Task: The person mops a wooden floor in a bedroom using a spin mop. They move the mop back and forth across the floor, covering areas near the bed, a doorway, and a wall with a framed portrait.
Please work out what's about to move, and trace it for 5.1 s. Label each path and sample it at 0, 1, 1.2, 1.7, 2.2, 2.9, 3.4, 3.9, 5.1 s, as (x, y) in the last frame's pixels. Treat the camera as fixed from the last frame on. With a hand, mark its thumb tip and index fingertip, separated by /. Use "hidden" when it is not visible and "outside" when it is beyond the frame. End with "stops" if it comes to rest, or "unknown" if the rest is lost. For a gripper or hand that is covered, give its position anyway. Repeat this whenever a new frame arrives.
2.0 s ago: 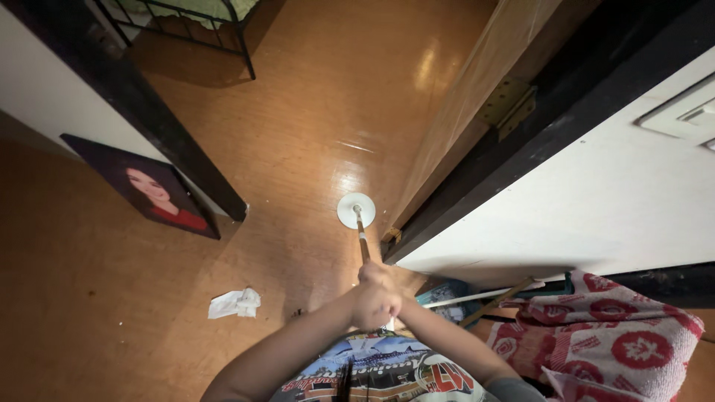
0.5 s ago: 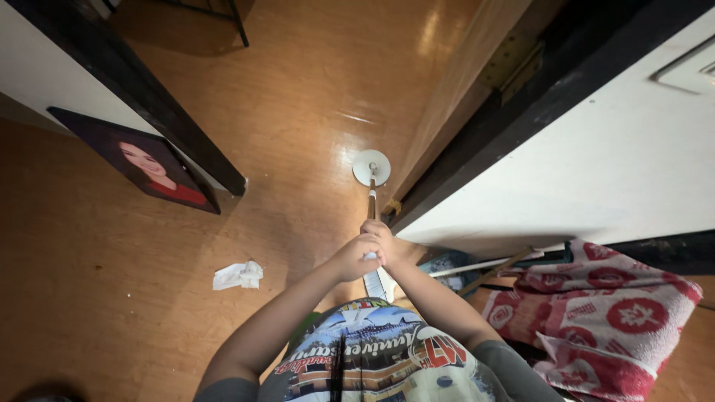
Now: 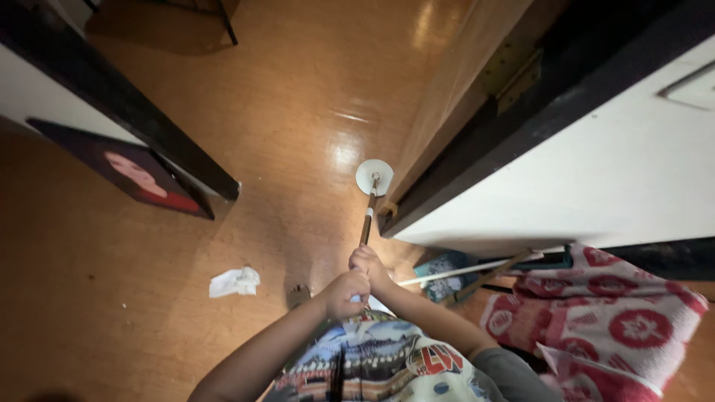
spin mop with round white head: (369, 217) (386, 185) (375, 198) (345, 230) (331, 232) (355, 186) (364, 204) (367, 220) (482, 231)
left hand: (362, 306)/(359, 303) (392, 267)/(386, 266) (379, 277)/(372, 274) (367, 301)/(362, 302) (319, 336)/(316, 335) (383, 249)/(377, 248) (414, 253)/(407, 244) (437, 238)/(430, 236) (461, 240)/(469, 213)
right hand: (350, 270)/(355, 269) (375, 244)/(371, 231) (362, 252)/(360, 241) (341, 283)/(346, 275) (317, 304)/(316, 299) (358, 212)/(352, 206) (382, 233)/(378, 223) (388, 223)/(385, 212) (528, 197)/(541, 189)

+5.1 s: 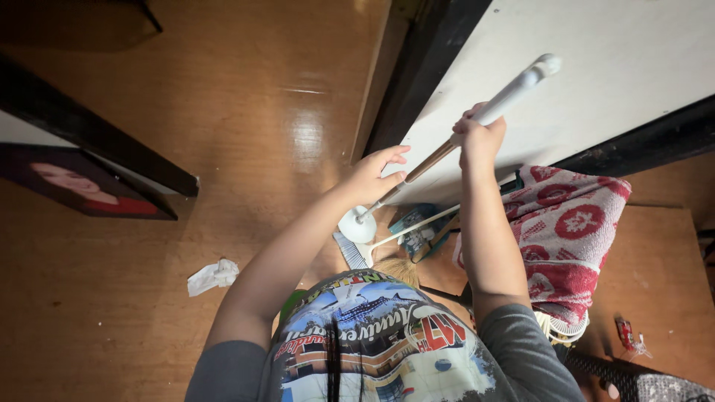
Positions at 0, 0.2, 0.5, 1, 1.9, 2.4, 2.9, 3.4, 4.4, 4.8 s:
spin mop with round white head: (425, 165) (418, 158) (409, 149) (406, 149) (310, 174) (289, 168) (291, 169) (284, 168) (268, 211) (271, 217)
left hand: (403, 175)/(406, 148) (401, 170)/(403, 145) (394, 166)/(395, 143) (399, 166)/(400, 143) (384, 165)/(370, 153) (328, 197)/(319, 197) (341, 218)/(333, 210) (327, 222)/(322, 214) (356, 248)/(346, 243) (351, 247)/(353, 234)
right hand: (460, 122)/(471, 111) (446, 121)/(455, 107) (435, 107)/(459, 85) (423, 122)/(463, 104) (323, 165)/(323, 157) (331, 175)/(326, 159) (317, 227)/(328, 228) (305, 237)/(315, 235) (338, 260)/(349, 258) (343, 261)/(352, 264)

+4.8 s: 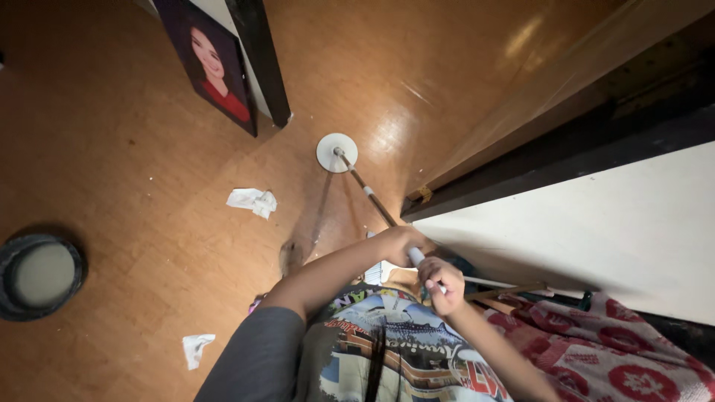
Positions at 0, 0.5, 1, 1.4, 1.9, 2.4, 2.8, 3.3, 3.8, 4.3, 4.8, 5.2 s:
spin mop with round white head: (373, 199) (379, 213) (353, 178) (336, 184) (312, 195) (320, 174) (334, 184) (331, 204) (322, 198) (319, 197) (325, 192) (337, 234)
left hand: (417, 265)/(425, 255) (397, 253)/(403, 232) (359, 253)/(358, 241) (343, 246)/(340, 239) (330, 247)/(326, 239) (321, 229)/(319, 227) (332, 228)/(330, 226) (366, 244)/(344, 224) (344, 248)/(328, 225) (337, 253)/(322, 225) (345, 238)/(334, 220) (376, 276)/(360, 258)
right hand: (425, 277)/(431, 284) (440, 303)/(433, 302) (381, 234)/(374, 244) (355, 239)/(352, 247) (321, 255)/(316, 266) (334, 224)/(331, 233) (351, 235)/(349, 244) (362, 258)/(356, 265) (341, 255)/(331, 262) (330, 263)/(318, 261) (340, 249)/(330, 252) (376, 289)/(366, 295)

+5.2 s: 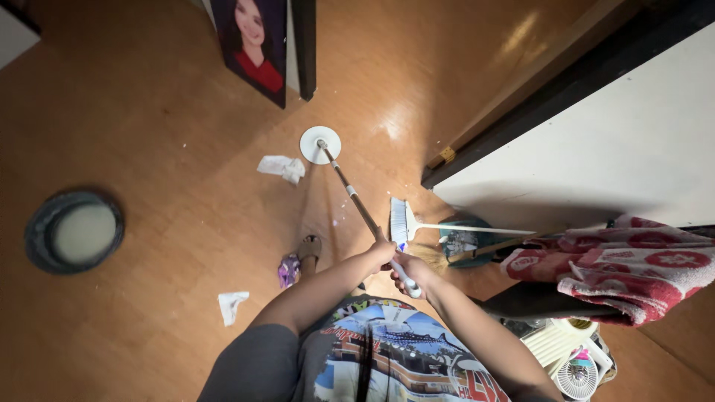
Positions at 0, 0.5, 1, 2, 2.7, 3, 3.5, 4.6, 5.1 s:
spin mop with round white head: (356, 201) (346, 199) (343, 217) (433, 218) (443, 223) (460, 272) (462, 315) (445, 260) (441, 199)
left hand: (394, 244)/(378, 227) (385, 241)/(384, 241) (393, 271)/(385, 259) (428, 259)/(423, 258) (427, 278)/(427, 265) (447, 307)/(437, 306) (444, 310)/(434, 317) (467, 364)/(476, 318) (452, 266)/(472, 252)
right hand: (396, 253)/(385, 259) (383, 253)/(376, 250) (397, 270)/(390, 264) (426, 267)/(416, 265) (431, 280)/(432, 268) (479, 356)/(474, 340) outside/(487, 391) (425, 295)/(414, 281) (428, 228)/(419, 219)

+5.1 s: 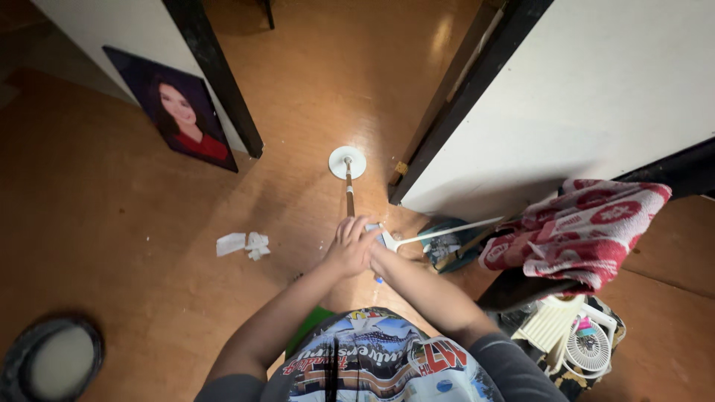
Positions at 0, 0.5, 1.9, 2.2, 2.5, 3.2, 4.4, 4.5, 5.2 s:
spin mop with round white head: (350, 195) (335, 136) (360, 15) (365, 4) outside outside outside outside (397, 10)
left hand: (369, 248)/(379, 229) (334, 183)/(341, 169) (354, 49)/(360, 46) (365, 14)/(371, 13) outside outside outside outside outside/(327, 2)
right hand: (357, 227)/(348, 222) (330, 169)/(324, 176) (348, 57)/(339, 61) (355, 29)/(346, 35) (365, 17)/(355, 17) (379, 21)/(374, 25) outside outside (339, 21)/(342, 17)

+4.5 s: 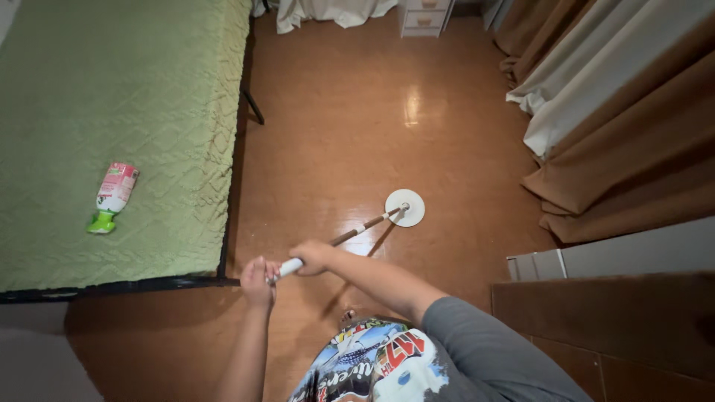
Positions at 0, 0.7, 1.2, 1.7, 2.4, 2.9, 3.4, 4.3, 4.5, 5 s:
spin mop with round white head: (353, 232) (401, 209) (433, 194) (413, 232) (414, 222) (440, 198) (415, 173) (367, 156) (365, 160) (358, 129)
left hand: (260, 259)/(266, 269) (331, 248)/(336, 255) (391, 225)/(391, 228) (331, 249)/(338, 252) (327, 254)/(334, 265) (377, 223)/(381, 231) (343, 189)/(347, 191) (335, 220)/(338, 209) (320, 215)/(324, 200) (314, 192)/(324, 181)
right hand: (297, 270)/(295, 264) (352, 253)/(352, 248) (393, 225)/(390, 217) (356, 257)/(351, 252) (349, 254)/(352, 247) (393, 226)/(390, 215) (355, 193)/(354, 190) (336, 204)/(336, 198) (333, 201)/(330, 194) (332, 175)/(327, 169)

